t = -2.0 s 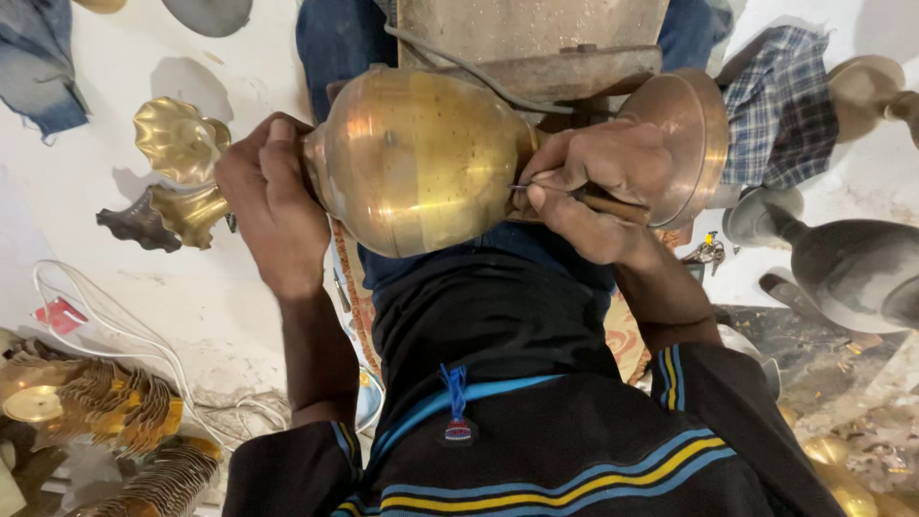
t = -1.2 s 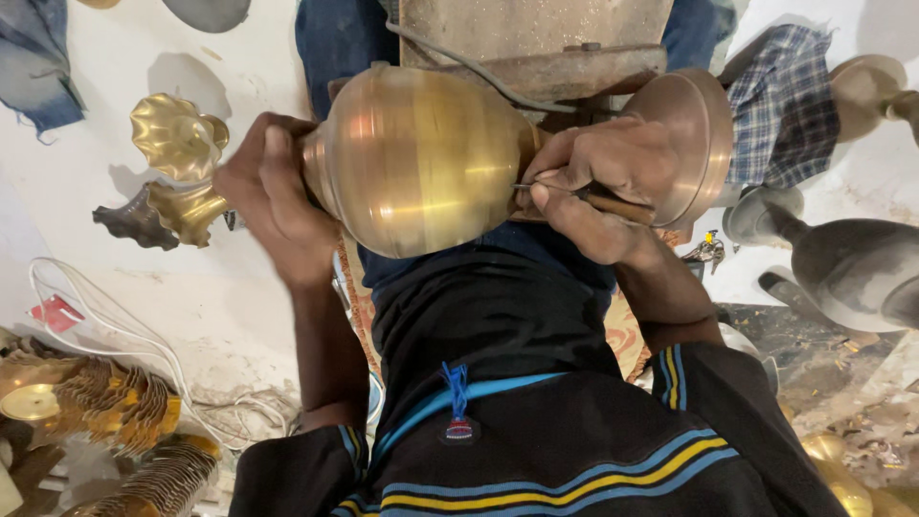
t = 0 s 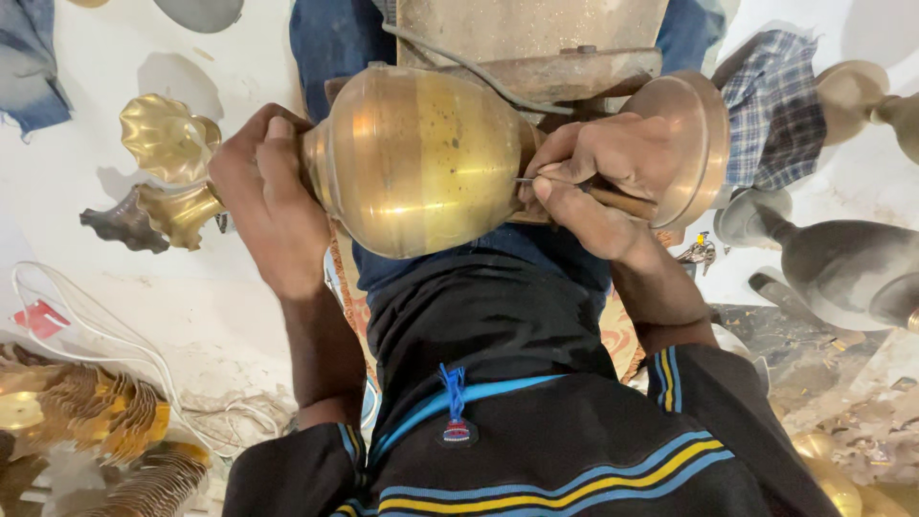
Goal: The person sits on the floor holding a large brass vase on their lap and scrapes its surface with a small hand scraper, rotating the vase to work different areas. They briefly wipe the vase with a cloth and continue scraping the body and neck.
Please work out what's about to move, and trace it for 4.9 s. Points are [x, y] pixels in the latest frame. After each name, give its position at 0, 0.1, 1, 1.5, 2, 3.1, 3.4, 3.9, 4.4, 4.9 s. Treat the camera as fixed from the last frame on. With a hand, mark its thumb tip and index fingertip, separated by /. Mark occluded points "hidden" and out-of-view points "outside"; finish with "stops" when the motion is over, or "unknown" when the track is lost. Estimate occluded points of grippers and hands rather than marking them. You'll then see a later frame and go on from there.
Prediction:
wooden-handled hand scraper: [592, 194] [594, 193] [593, 191] [586, 194] [588, 195] [585, 192] [595, 184] [595, 186] [587, 181] [588, 175]
left hand: [277, 133]/[313, 152] [296, 149]/[309, 107] [273, 116]/[321, 135] [284, 168]/[303, 112] [280, 165]/[298, 122] [285, 173]/[302, 115] [291, 137]/[313, 149] [298, 178]/[313, 123] [274, 138]/[309, 149] [284, 173]/[302, 119]

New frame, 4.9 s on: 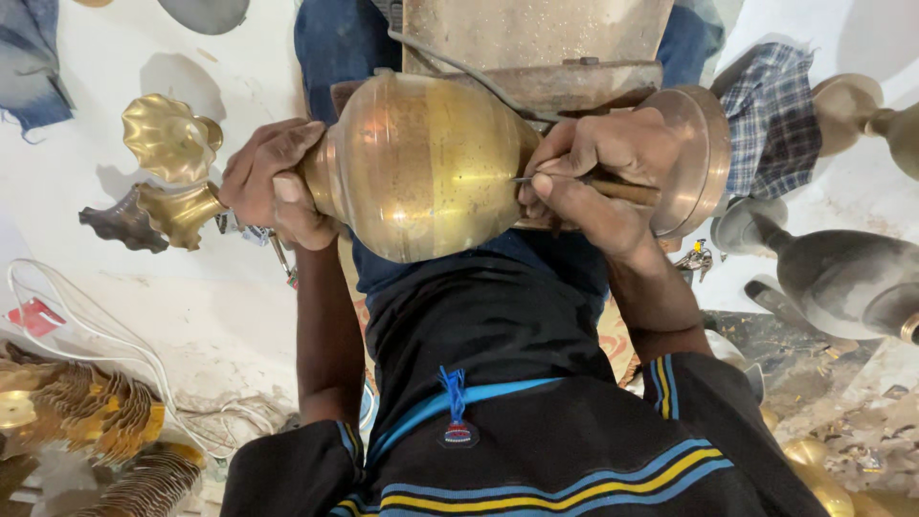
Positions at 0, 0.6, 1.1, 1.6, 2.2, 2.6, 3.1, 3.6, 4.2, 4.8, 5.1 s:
wooden-handled hand scraper: [592, 185] [591, 189] [592, 184] [590, 186] [589, 188] [582, 186] [574, 192] [575, 195] [583, 183] stops
left hand: [292, 178]/[309, 124] [285, 127]/[308, 141] [280, 177]/[302, 131] [282, 127]/[303, 135] [271, 139]/[311, 128] [302, 141]/[321, 124] [282, 172]/[301, 118] [281, 164]/[307, 124] [295, 130]/[314, 158] [298, 158]/[299, 137] [289, 143]/[305, 170]
right hand: [546, 175]/[570, 197] [542, 175]/[562, 193] [540, 170]/[557, 188] [543, 173]/[563, 191] [537, 163]/[568, 184] [529, 172]/[557, 183] [526, 177]/[557, 194] [522, 172]/[549, 192] [534, 166]/[557, 183] stops

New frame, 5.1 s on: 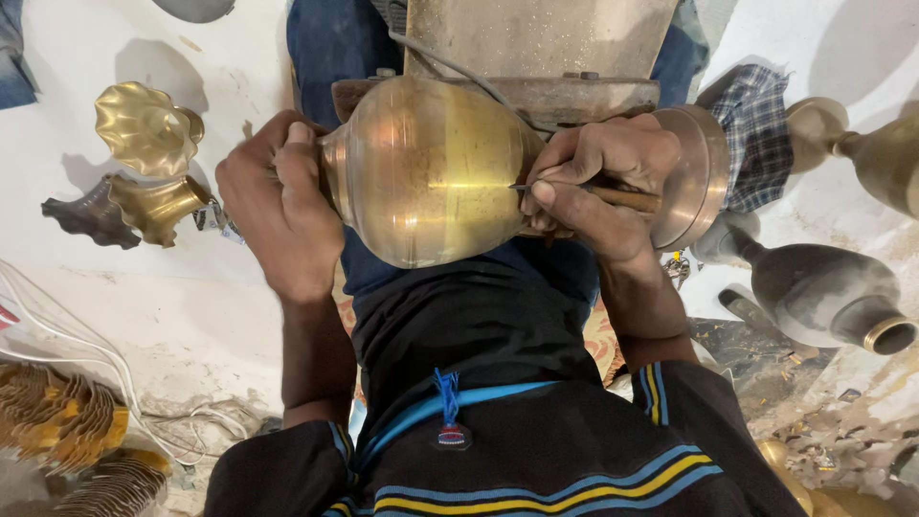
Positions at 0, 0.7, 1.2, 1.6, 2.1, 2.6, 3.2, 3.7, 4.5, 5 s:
left hand: [292, 142]/[305, 170] [288, 139]/[320, 124] [302, 190]/[325, 118] [284, 146]/[314, 123] [296, 181]/[318, 123] [288, 128]/[313, 124] [299, 172]/[318, 120] [297, 141]/[299, 135] [303, 173]/[318, 130] [299, 167]/[318, 124]

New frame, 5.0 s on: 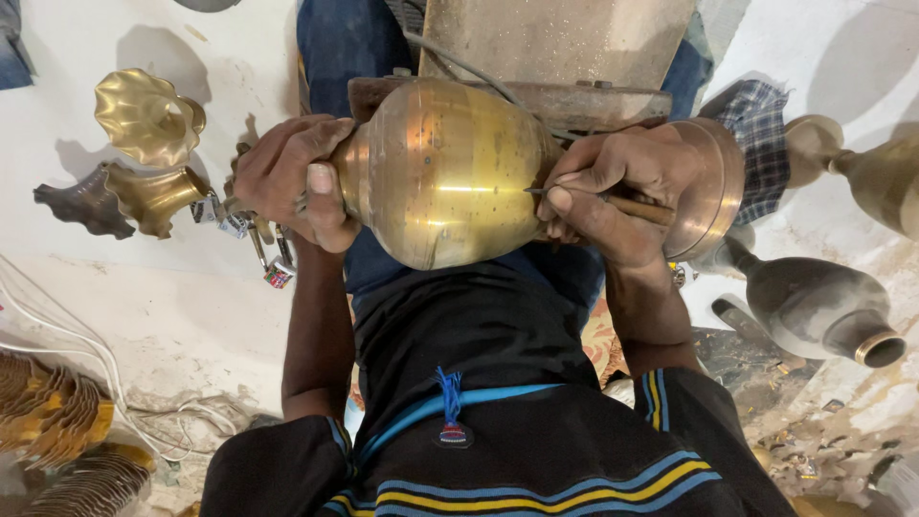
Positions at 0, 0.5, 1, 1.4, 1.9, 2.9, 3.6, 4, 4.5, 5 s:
large brass vase: [468, 174] [467, 174] [468, 174] [469, 173] [473, 174] [473, 174] [485, 176] [487, 176] [486, 176] [481, 185]
wooden-handled hand scraper: [606, 201] [609, 204] [608, 205] [611, 201] [612, 198] [612, 198] [628, 189] [629, 181] [629, 189] [624, 209]
left hand: [319, 164]/[337, 121] [324, 134]/[351, 143] [327, 185]/[349, 118] [324, 157]/[344, 125] [341, 169]/[357, 121] [338, 182]/[351, 118] [343, 131]/[351, 167] [347, 169]/[363, 115] [341, 128]/[355, 149] [366, 212]/[364, 171]
right hand: [562, 181]/[580, 201] [564, 184]/[592, 205] [560, 192]/[588, 215] [561, 180]/[591, 206] [566, 182]/[588, 200] [566, 182]/[586, 201] [588, 170]/[603, 181] [593, 164]/[610, 183] [582, 176]/[612, 194] [589, 190]/[600, 198]

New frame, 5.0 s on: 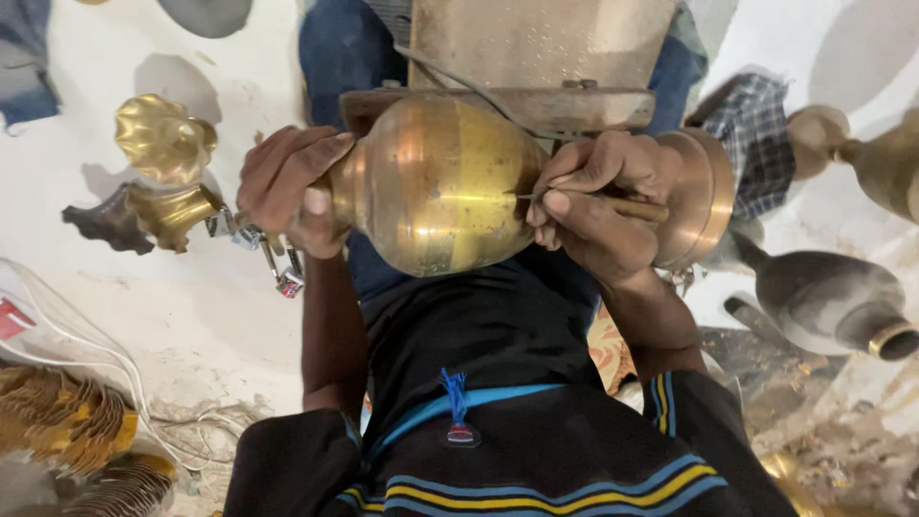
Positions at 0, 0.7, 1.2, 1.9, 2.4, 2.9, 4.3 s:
large brass vase: [459, 185] [419, 167] [362, 182] [330, 168] [347, 173] [355, 179] [342, 178]
wooden-handled hand scraper: [599, 203] [554, 160] [413, 186] [457, 169] [469, 177] [467, 182] [468, 187]
left hand: [349, 214]/[349, 176] [288, 204]/[300, 169] [218, 190]/[192, 163] [201, 183]/[223, 113] [206, 179]/[235, 122] [207, 180]/[237, 130] [235, 212]/[226, 147]
right hand: [564, 185]/[575, 193] [510, 141]/[530, 147] [353, 173]/[380, 180] [414, 151]/[428, 166] [422, 162]/[442, 176] [418, 165]/[438, 186] [417, 172]/[448, 189]

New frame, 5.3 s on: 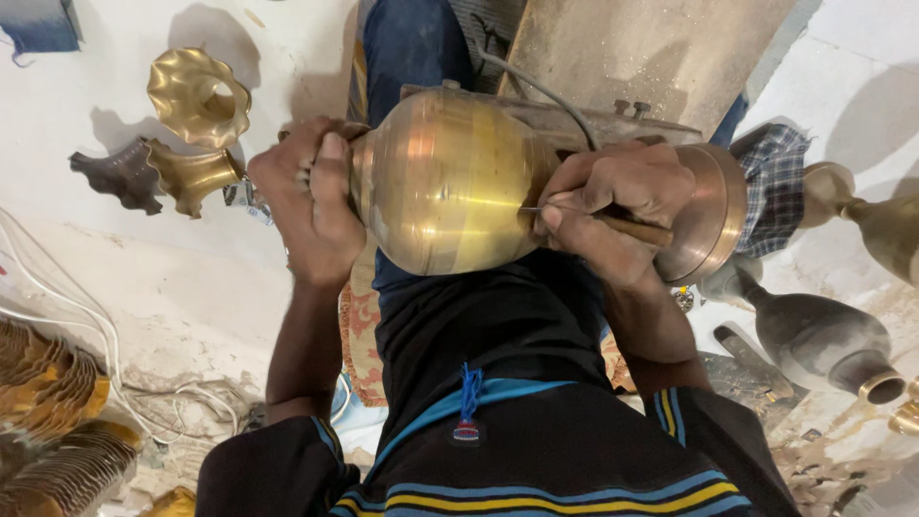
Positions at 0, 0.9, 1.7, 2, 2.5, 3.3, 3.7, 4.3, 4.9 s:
large brass vase: [462, 182] [474, 184] [545, 225] [530, 254] [502, 203] [523, 202] stops
wooden-handled hand scraper: [600, 220] [609, 188] [688, 268] [702, 288] [836, 282] [855, 354] [803, 320] [781, 323] [778, 318]
left hand: [327, 138]/[342, 134] [332, 171]/[378, 137] [411, 257]/[404, 145] [358, 344]/[355, 167] [356, 180]/[390, 128] [390, 164]/[419, 137] [398, 200]/[412, 116] [376, 211]/[378, 124] [415, 223]/[396, 134]
right hand: [564, 207]/[597, 235] [605, 259]/[598, 196] [699, 298]/[676, 226] [666, 316]/[639, 251] [778, 267]/[761, 223] [827, 346]/[808, 315] [776, 310]/[776, 290] [743, 298]/[769, 299] [749, 296]/[776, 297]

